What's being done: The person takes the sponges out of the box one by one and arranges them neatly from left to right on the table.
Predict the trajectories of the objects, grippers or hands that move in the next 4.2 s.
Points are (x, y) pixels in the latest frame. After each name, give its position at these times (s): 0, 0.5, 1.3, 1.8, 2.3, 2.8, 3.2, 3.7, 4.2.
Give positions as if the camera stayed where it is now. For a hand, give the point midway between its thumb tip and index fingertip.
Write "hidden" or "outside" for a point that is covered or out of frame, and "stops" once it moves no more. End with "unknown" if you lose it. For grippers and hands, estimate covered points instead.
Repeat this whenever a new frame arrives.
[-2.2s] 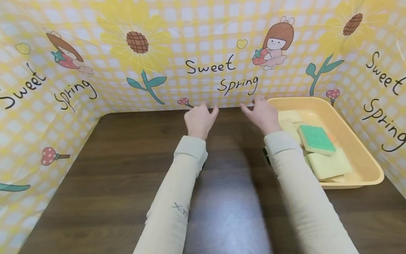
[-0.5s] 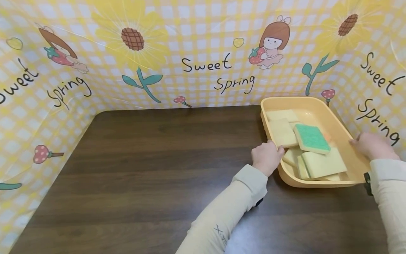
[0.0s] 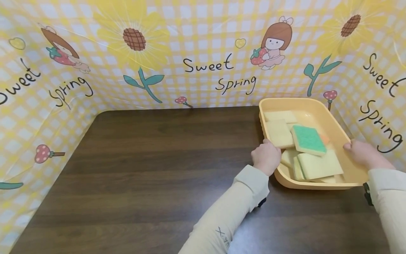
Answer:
yellow plastic tub: (308, 143) (307, 144) (306, 143) (304, 144) (300, 144) (291, 145) (281, 145) (267, 146) (256, 148)
green-topped sponge: (309, 140) (308, 139) (307, 139) (304, 140) (300, 140) (291, 141) (281, 141) (265, 143) (254, 145)
rectangular yellow sponge: (320, 165) (319, 165) (318, 165) (315, 165) (310, 165) (301, 167) (290, 168) (275, 169) (264, 171)
left hand: (264, 148) (263, 148) (262, 149) (259, 149) (255, 149) (246, 149) (236, 150) (222, 152) (211, 156)

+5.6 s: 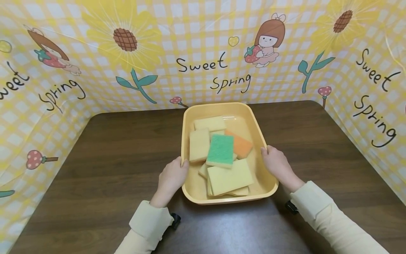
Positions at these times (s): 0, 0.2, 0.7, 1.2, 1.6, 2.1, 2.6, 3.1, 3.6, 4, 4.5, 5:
yellow plastic tub: (225, 153) (224, 153) (219, 154) (216, 154) stops
green-topped sponge: (221, 150) (219, 151) (214, 152) (211, 152) (210, 152) (210, 151) (210, 151) (210, 151) (210, 151) (209, 151) (211, 150) (211, 146)
rectangular yellow sponge: (230, 177) (229, 178) (223, 178) (221, 179) stops
wavy-edged yellow sponge: (233, 193) (232, 194) (227, 194) (224, 194) stops
left hand: (179, 164) (177, 164) (172, 165) (170, 166) (169, 164) (165, 158) stops
right hand: (257, 152) (255, 152) (250, 153) (247, 153) (246, 153) (245, 154) (245, 153) (245, 153) (222, 154) (216, 161) stops

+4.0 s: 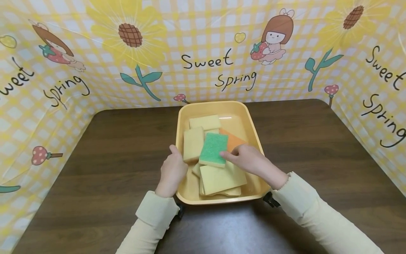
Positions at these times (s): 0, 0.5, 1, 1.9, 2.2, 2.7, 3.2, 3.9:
green-topped sponge: (214, 150) (215, 148) (216, 144) (259, 95) (269, 95) (261, 114) (260, 116) (260, 118)
right hand: (221, 160) (218, 162) (218, 159) (260, 107) (269, 105) (262, 121) (260, 121) (263, 124)

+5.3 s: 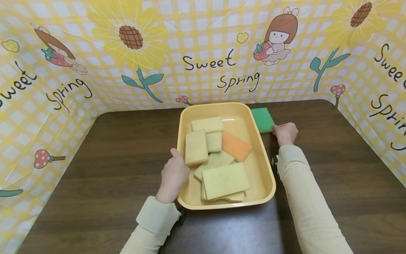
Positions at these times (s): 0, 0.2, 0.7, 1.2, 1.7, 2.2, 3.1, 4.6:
right hand: (267, 127) (267, 127) (269, 122) (252, 127) (239, 150) (230, 168) (229, 171) (238, 162)

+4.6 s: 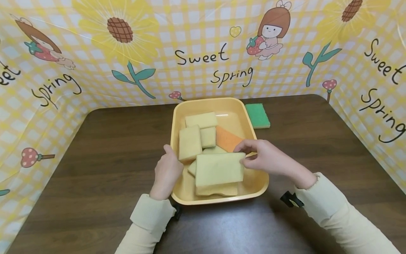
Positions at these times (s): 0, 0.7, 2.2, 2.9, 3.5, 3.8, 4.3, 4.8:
rectangular yellow sponge: (219, 169) (241, 125) (282, 117) (279, 116) (276, 115) stops
right hand: (232, 157) (251, 129) (283, 127) (280, 126) (279, 124) (279, 124) (279, 127) (283, 113)

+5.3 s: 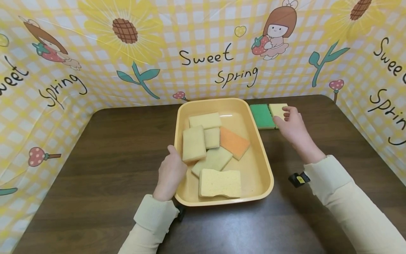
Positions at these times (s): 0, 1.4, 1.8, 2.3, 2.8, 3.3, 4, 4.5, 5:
wavy-edged yellow sponge: (220, 183) (220, 183) (220, 182) (219, 184) (219, 186) (218, 188) (220, 184) (226, 172) (242, 150)
right hand: (271, 111) (225, 170) (225, 173) (226, 175) (227, 177) (225, 178) (228, 175) (236, 165) (252, 146)

